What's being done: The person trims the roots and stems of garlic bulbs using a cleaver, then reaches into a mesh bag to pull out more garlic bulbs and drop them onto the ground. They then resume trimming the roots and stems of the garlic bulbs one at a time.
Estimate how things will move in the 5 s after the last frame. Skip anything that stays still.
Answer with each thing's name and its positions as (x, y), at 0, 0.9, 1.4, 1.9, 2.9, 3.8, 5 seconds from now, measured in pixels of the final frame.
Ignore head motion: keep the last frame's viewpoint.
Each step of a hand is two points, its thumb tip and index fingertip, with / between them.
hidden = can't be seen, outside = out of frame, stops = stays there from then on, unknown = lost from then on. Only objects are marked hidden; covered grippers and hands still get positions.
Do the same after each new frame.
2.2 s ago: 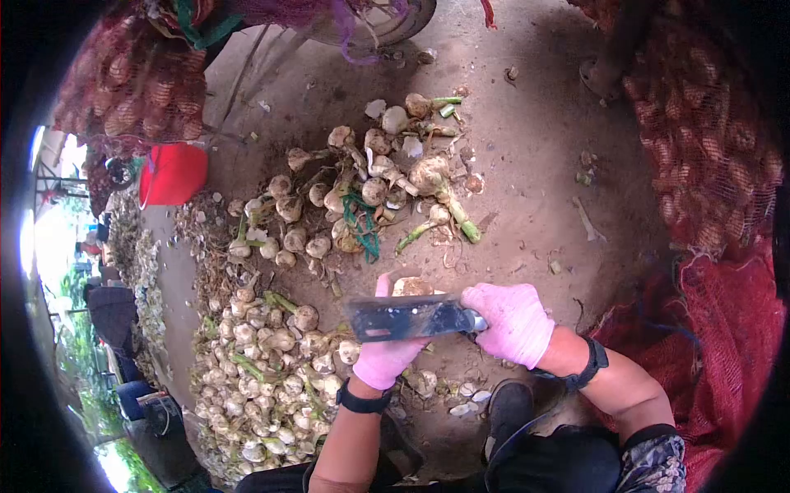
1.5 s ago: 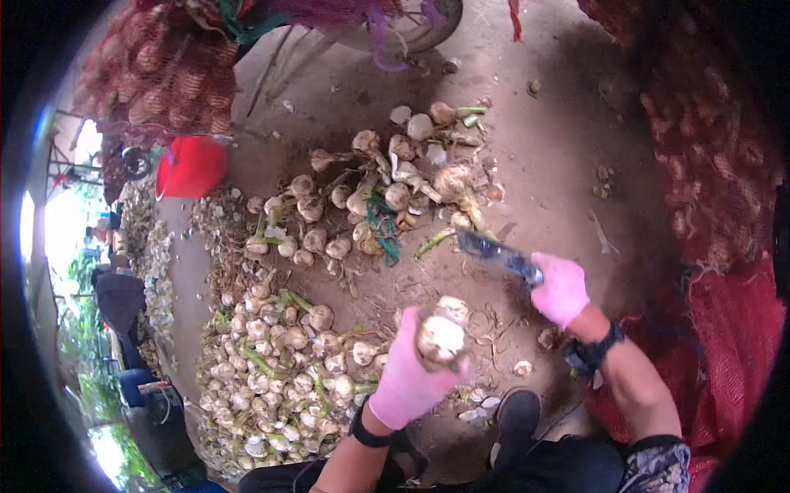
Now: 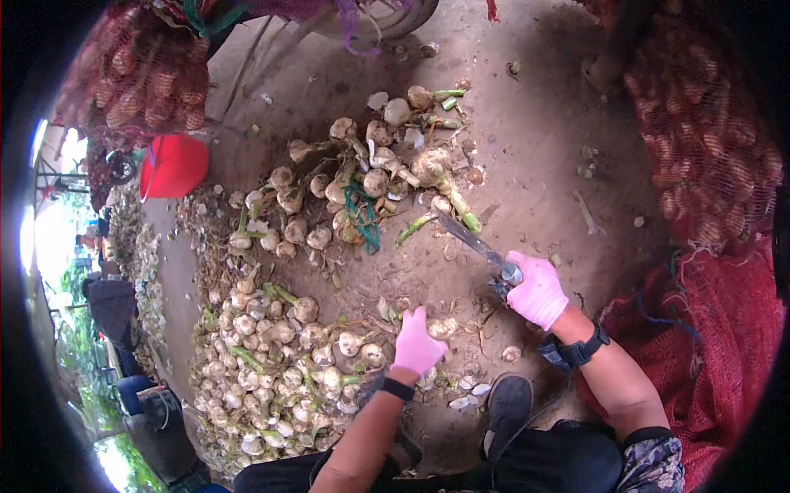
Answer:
steel cleaver: (475, 244) (397, 358) (475, 239) (420, 322) (457, 264) (459, 284) (405, 360)
garlic bulb: (441, 328) (398, 314) (414, 349) (368, 296) hidden hidden hidden
garlic bulb with green stem: (305, 309) (305, 309) (305, 309) (305, 309) (308, 308) (378, 349) (399, 317)
left hand: (446, 341)/(426, 310) (430, 334)/(395, 287) (445, 356)/(392, 308) (371, 303)/(381, 287) (316, 313)/(287, 296) (374, 357)/(377, 325) (423, 334)/(388, 292)
right hand: (504, 282)/(505, 272) (472, 351)/(460, 332) (502, 270)/(502, 263) (475, 324)/(469, 310) (487, 297)/(488, 289) (475, 300)/(479, 293) (461, 334)/(451, 317)

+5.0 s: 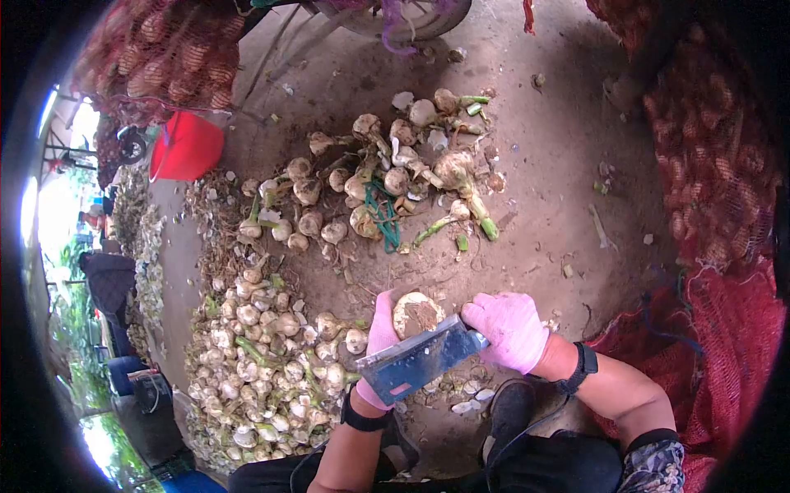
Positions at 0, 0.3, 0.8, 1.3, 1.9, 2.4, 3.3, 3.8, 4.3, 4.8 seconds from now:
steel cleaver: (420, 360) (474, 262) (479, 256) (489, 259) (437, 315) (478, 266) (404, 349) (489, 238) (478, 242) (467, 258)
round garlic bulb: (365, 221) (365, 221) (365, 221) (368, 220) (418, 295) (416, 301) (415, 301) (447, 365) (290, 341) (212, 317)
garlic bulb: (334, 230) (334, 230) (334, 230) (334, 230) (334, 230) (334, 230) (334, 230) (334, 230) (334, 230) (383, 263)
left hand: (443, 333)/(410, 289) (428, 349)/(406, 308) (309, 318)/(301, 308) (379, 230)/(361, 217) (432, 313)/(427, 292) (413, 310)/(405, 291) (425, 312)/(408, 280) (455, 370)/(428, 318) (303, 282)/(290, 269) (378, 272)/(362, 246)
right hand: (477, 337)/(469, 319) (517, 282)/(511, 267) (507, 291)/(506, 282) (506, 294)/(510, 287) (491, 326)/(489, 315) (514, 301)/(513, 291) (481, 351)/(473, 331) (519, 275)/(517, 265) (507, 277)/(508, 266) (487, 291)/(497, 282)

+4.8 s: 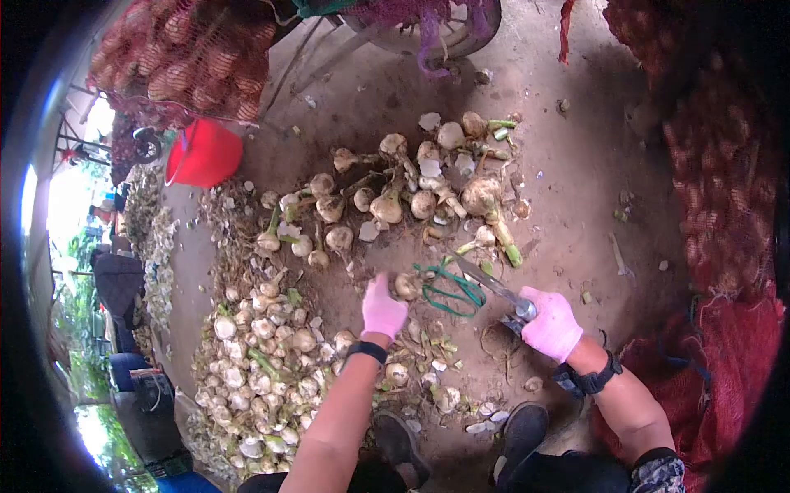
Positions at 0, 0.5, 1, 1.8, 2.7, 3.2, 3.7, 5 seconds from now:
steel cleaver: (494, 286) (455, 327) (445, 364) (506, 289) (519, 277) (554, 262) (502, 295) (532, 274)
garlic bulb: (406, 286) (446, 302) (454, 327) (440, 356) (341, 340) hidden hidden hidden
small garlic bulb with green stem: (484, 235) (484, 235) (484, 235) (484, 235) (484, 235) (489, 242) (478, 305) hidden
left hand: (401, 294)/(386, 268) (466, 331)/(440, 291) (478, 347)/(450, 307) (467, 368)/(433, 332) (315, 335)/(323, 325) (491, 260)/(476, 232) (502, 308)/(487, 268) (295, 240)/(298, 237)
right hand: (511, 319)/(521, 310) (508, 345)/(508, 333) (504, 360)/(501, 343) (544, 314)/(539, 304) (542, 307)/(544, 300) (552, 301)/(562, 295) (546, 321)/(546, 308) (534, 312)/(549, 309)

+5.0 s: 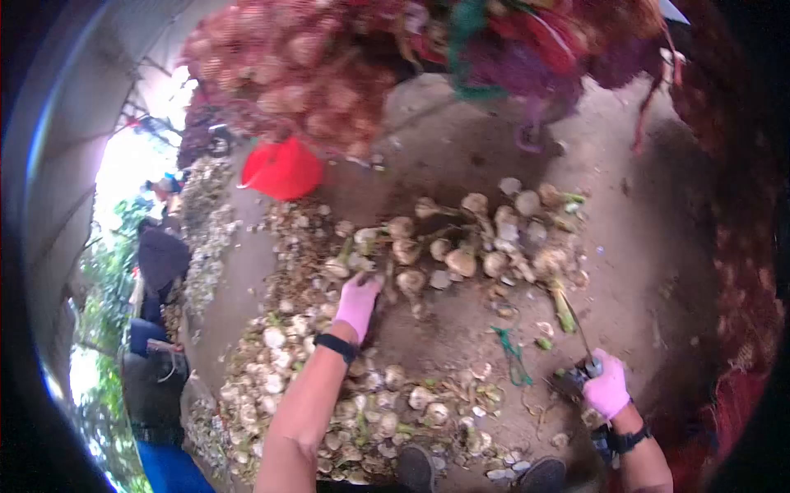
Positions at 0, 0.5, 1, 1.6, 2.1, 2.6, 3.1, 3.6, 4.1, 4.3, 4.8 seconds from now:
steel cleaver: (581, 338) (628, 299) (624, 296) (614, 300) (538, 358) (544, 361) (491, 405) (494, 415) (577, 324) (572, 330) (538, 360)
garlic bulb with green stem: (551, 197) (551, 197) (556, 202) (511, 344) (509, 366) (501, 360) (511, 368) (505, 383) hidden hidden hidden
smooth white garlic bulb: (527, 203) (527, 203) (527, 203) (527, 203) (527, 203) (527, 203) (527, 203) (527, 203) (527, 203) (527, 203) (478, 362)
left hand: (378, 275)/(379, 272) (547, 236)/(536, 198) (553, 221)/(545, 187) (517, 361)/(507, 326) (519, 387)/(513, 344) (513, 384)/(500, 341) (524, 383)/(513, 348) (527, 404)/(507, 367) (355, 365)/(353, 353) (496, 375)/(491, 339) (505, 377)/(493, 344)
right hand: (577, 371)/(590, 370) (599, 335)/(605, 338) (599, 331)/(602, 336) (592, 341)/(596, 346) (561, 381)/(566, 374) (562, 391)/(566, 383) (548, 413)/(548, 397) (548, 393)/(547, 384) (585, 359)/(590, 354) (580, 363)/(587, 359) (563, 382)/(568, 378)

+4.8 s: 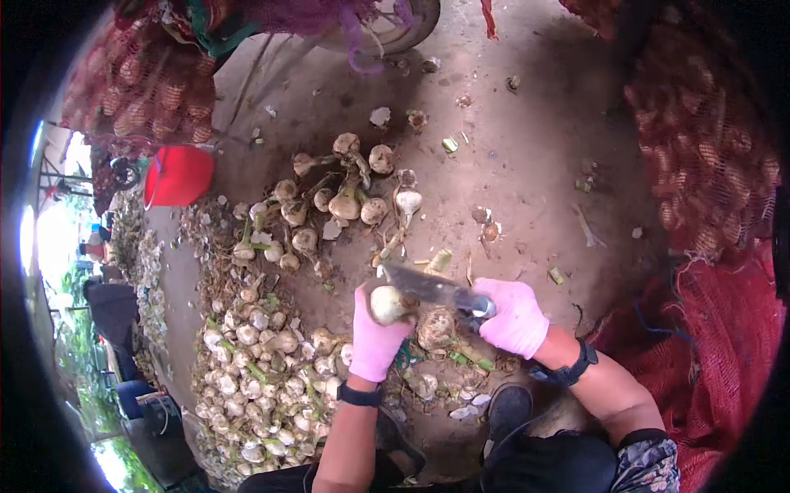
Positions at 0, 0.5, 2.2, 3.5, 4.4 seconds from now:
steel cleaver: (432, 290) (458, 279) (474, 243) (466, 246) (410, 330)
large garlic bulb with thick stem: (437, 329) (437, 329) (437, 329) (410, 312) (410, 295)
left hand: (409, 316)/(384, 283) (403, 319)/(366, 277) (331, 336)/(323, 320) (431, 331)/(387, 281) (444, 342)/(404, 278)
right hand: (471, 309)/(476, 303) (489, 306)/(488, 294) (501, 278)/(503, 270) (460, 304)/(470, 293) (472, 331)/(469, 316)

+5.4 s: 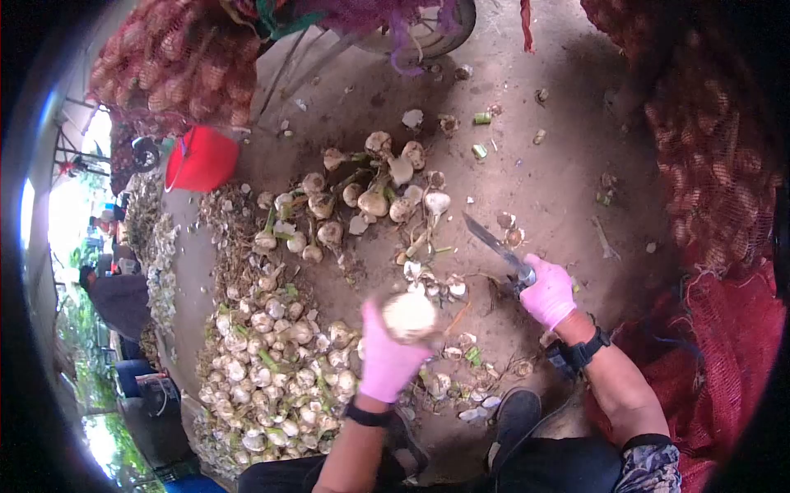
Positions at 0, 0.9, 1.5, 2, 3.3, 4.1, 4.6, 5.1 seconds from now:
steel cleaver: (497, 246) (542, 269) (435, 310) (480, 253) (500, 231) (469, 271) (479, 276) (423, 314)
white garlic bulb with dry stem: (437, 202) (439, 217) (443, 275) (446, 339) hidden hidden hidden hidden
garlic bulb: (401, 210) (401, 210) (401, 210) (401, 210) (401, 210) (409, 281) (402, 287) (414, 280)
left hand: (430, 338)/(384, 297) (437, 234)/(428, 207) (467, 304)/(440, 263) (460, 347)/(444, 301) (350, 279)/(335, 257) (398, 290)/(412, 258) (414, 306)/(404, 278) (442, 302)/(412, 262)
right hand: (520, 281)/(523, 272) (525, 277)/(535, 273) (501, 323)/(494, 303) (513, 287)/(508, 277) (504, 272)/(511, 264) (490, 296)/(494, 284) (503, 312)/(506, 300) (484, 326)/(480, 308)

